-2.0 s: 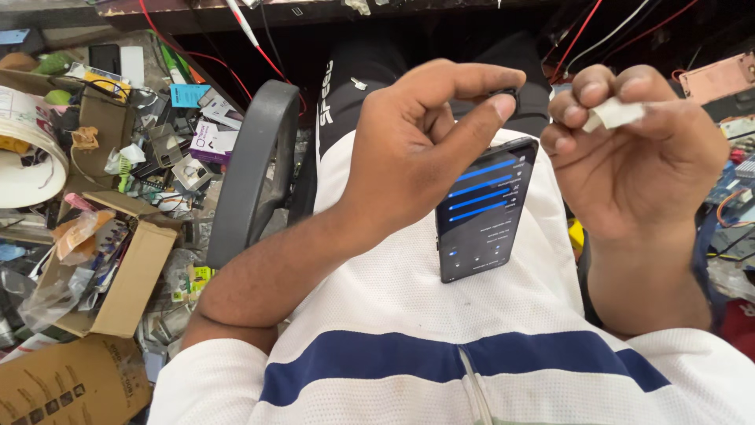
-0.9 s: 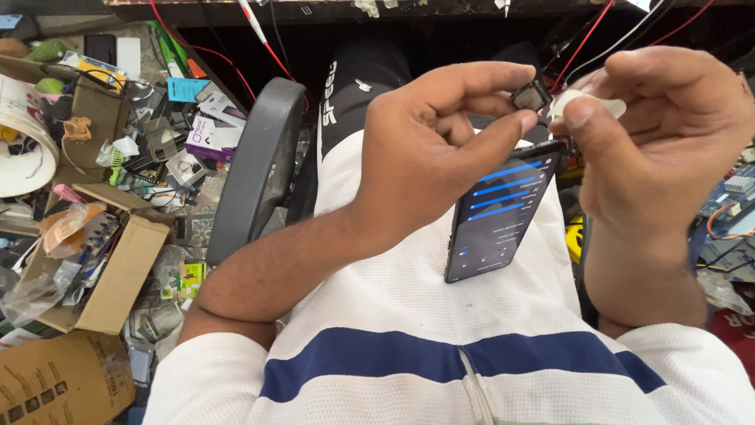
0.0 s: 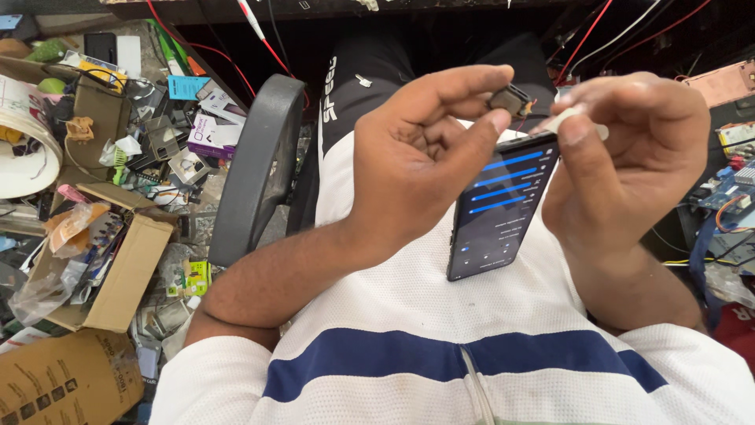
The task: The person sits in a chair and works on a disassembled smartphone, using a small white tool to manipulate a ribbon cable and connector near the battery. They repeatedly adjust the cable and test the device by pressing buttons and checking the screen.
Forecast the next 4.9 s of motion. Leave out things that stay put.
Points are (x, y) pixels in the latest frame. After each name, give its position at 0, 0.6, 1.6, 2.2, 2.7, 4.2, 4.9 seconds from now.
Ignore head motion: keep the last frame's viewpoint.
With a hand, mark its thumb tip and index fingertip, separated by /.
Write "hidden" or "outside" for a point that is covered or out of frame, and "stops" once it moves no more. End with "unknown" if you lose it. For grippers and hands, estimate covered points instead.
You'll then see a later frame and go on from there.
black smartphone: (499, 208) (491, 228) (482, 233) stops
small black wired phone component: (510, 102) (555, 75) (601, 144) (601, 142) (602, 128) (573, 128) (558, 140)
strip of masking tape: (571, 122) (577, 203) (661, 155) (619, 163) (621, 144) (599, 129) (584, 136)
left hand: (499, 124)/(499, 84) (526, 109)/(552, 49) (570, 156)/(628, 105) (575, 150)/(616, 78) (559, 147)/(593, 83) (555, 131)/(561, 46) (547, 134)/(491, 8)
right hand: (565, 122)/(611, 99) (565, 199)/(662, 175) (653, 156)/(675, 154) (603, 174)/(663, 118) (607, 157)/(668, 107) (623, 121)/(634, 128) (606, 78)/(622, 53)

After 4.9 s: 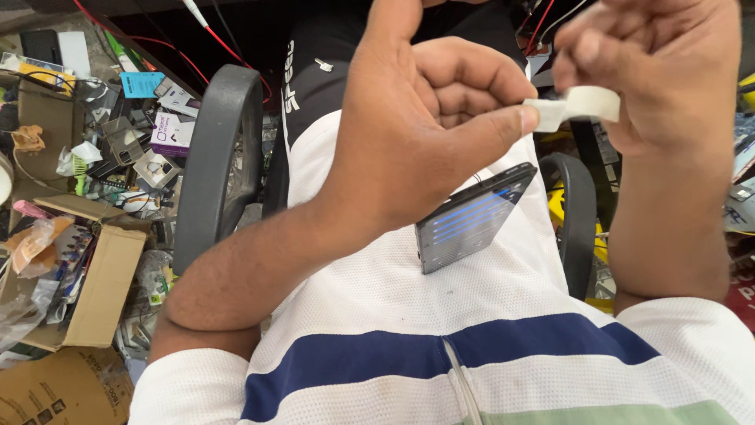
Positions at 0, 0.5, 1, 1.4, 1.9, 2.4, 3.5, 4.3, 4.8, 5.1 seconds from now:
small black wired phone component: (544, 113) (542, 100) (551, 110) (580, 99) (558, 95) (561, 93) (556, 91) (567, 86) (550, 98) (547, 92)
strip of masking tape: (573, 106) (557, 87) (544, 101) (564, 97) (550, 100) (556, 100) (545, 98) (558, 94) (550, 110) (549, 105)
left hand: (531, 107)/outside (520, 112)/(455, 1) (526, 121)/outside (549, 157)/(513, 11) (535, 135)/(518, 68) (522, 95)/(507, 67) (521, 118)/(508, 75) (509, 129)/(501, 61) (489, 115)/(492, 70) (487, 124)/(505, 76)
right hand: (591, 40)/(607, 10) (549, 125)/(572, 104) (553, 128)/(587, 87) (590, 114)/(667, 66) (575, 100)/(647, 61) (573, 102)/(651, 60) (570, 98)/(645, 39) (573, 103)/(607, 71) (574, 120)/(582, 84) (569, 106)/(574, 70)

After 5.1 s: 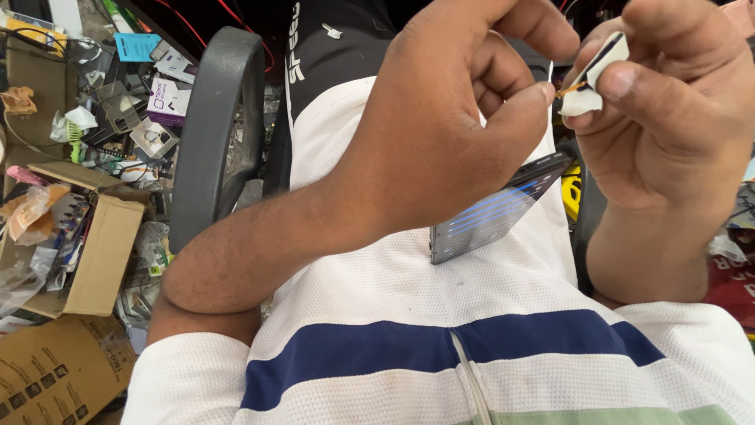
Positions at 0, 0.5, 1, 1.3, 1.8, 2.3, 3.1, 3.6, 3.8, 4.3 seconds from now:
small black wired phone component: (602, 58) (586, 60) (582, 68) (584, 69) (596, 62) (613, 51) (609, 76) (594, 76) (635, 57) (642, 87)
strip of masking tape: (596, 76) (583, 74) (577, 82) (581, 82) (596, 72) (608, 60) (606, 78) (594, 85) (627, 67) (631, 88)
left hand: (531, 93)/(560, 34) (534, 101)/outside (546, 89)/outside (537, 93)/outside (541, 101)/(547, 37) (574, 90)/(573, 70) (583, 69)/(578, 79) (565, 84)/(560, 83) (553, 66)/(574, 47) (560, 75)/(573, 93)
right hand: (620, 78)/(632, 34) (598, 82)/(628, 48) (576, 106)/(619, 56) (546, 111)/(613, 53) (583, 88)/(634, 45) (598, 81)/(655, 30) (590, 98)/(642, 54) (576, 112)/(632, 60) (621, 100)/(673, 34) (627, 112)/(678, 75)

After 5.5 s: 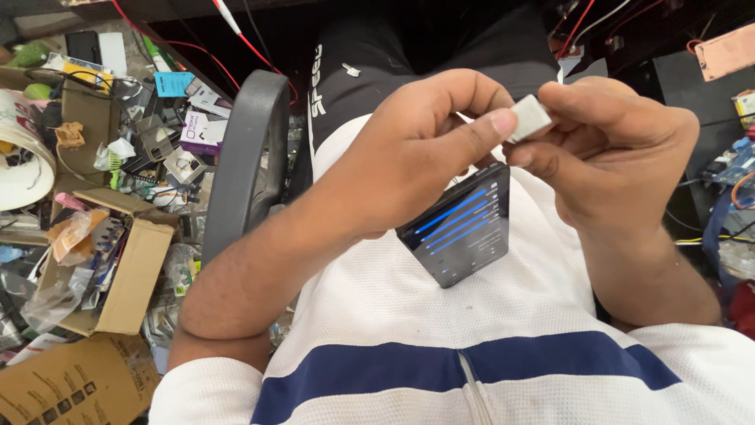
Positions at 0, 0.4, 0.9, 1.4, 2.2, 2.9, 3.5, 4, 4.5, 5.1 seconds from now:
black smartphone: (460, 224) (448, 218) (425, 132) (435, 108) stops
small black wired phone component: (527, 118) (471, 89) (371, 53) (378, 133) (374, 93) (370, 40) stops
strip of masking tape: (527, 118) (471, 89) (371, 53) (378, 133) (374, 93) (370, 40) stops
left hand: (512, 118)/(514, 129) (457, 91)/(481, 88) (358, 58)/(367, 68) (374, 132)/(364, 140) outside outside outside outside outside outside
right hand: (521, 151)/(547, 91) (517, 204)/(470, 140) (437, 111)/(416, 109) (442, 116)/(445, 109) outside outside (414, 7)/outside (441, 6)/outside (440, 4)/outside outside

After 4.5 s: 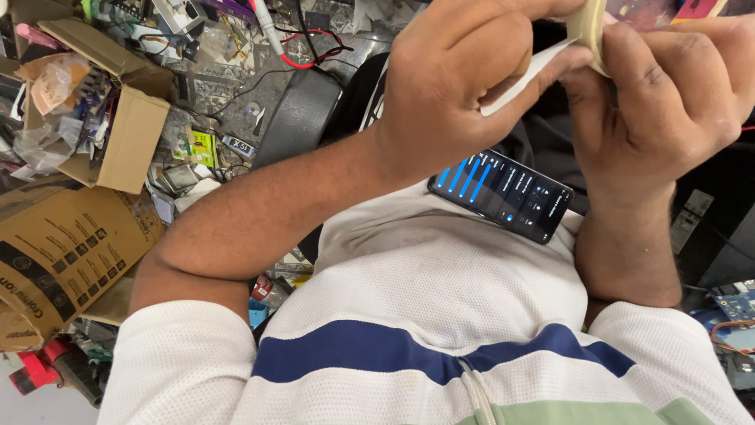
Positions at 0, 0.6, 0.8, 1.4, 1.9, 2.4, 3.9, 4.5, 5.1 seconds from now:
small black wired phone component: (457, 105) (457, 105) (457, 105) (457, 105) (457, 105) (448, 113) (470, 103) (471, 105) (466, 120)
roll of masking tape: (643, 24) (655, 23) (654, 21) outside hidden hidden hidden hidden hidden
strip of masking tape: (525, 78) (518, 69) (513, 66) outside (594, 60) (511, 132) (500, 119) (492, 108) (480, 108)
left hand: (584, 58)/(512, 66) (563, 50)/(516, 47) (558, 50)/(503, 36) outside (509, 4)/(482, 11) (439, 127)/(436, 110) (462, 119)/(472, 100) (459, 112)/(463, 109) (456, 122)/(463, 115)
right hand: (572, 73)/(600, 30) (569, 59)/(587, 41) (566, 61)/(587, 39) (577, 40)/outside (596, 69)/(604, 77) (515, 133)/(523, 132) (480, 111)/(506, 118) (489, 102)/(509, 99) (500, 90)/(507, 79)

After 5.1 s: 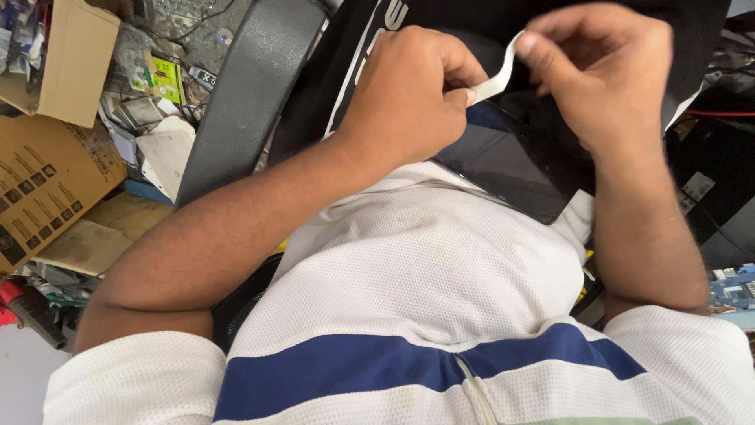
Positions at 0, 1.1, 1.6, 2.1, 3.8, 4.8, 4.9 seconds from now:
small black wired phone component: (484, 90) (485, 68) (481, 58) (484, 55) (488, 29) (460, 61) (460, 59)
strip of masking tape: (500, 74) (484, 69) (481, 59) (483, 60) (487, 33) (459, 64) (459, 62)
left hand: (470, 89)/(479, 82) (478, 74)/(482, 29) (492, 60)/(492, 45) (494, 49)/(489, 38) outside (471, 32)/(471, 39) (472, 30)/(473, 37)
right hand: (527, 54)/(538, 40) (481, 103)/(482, 76) (474, 84)/(491, 76) (473, 79)/(482, 85) (488, 46)/(486, 48) (454, 75)/(475, 57) (458, 71)/(475, 55)

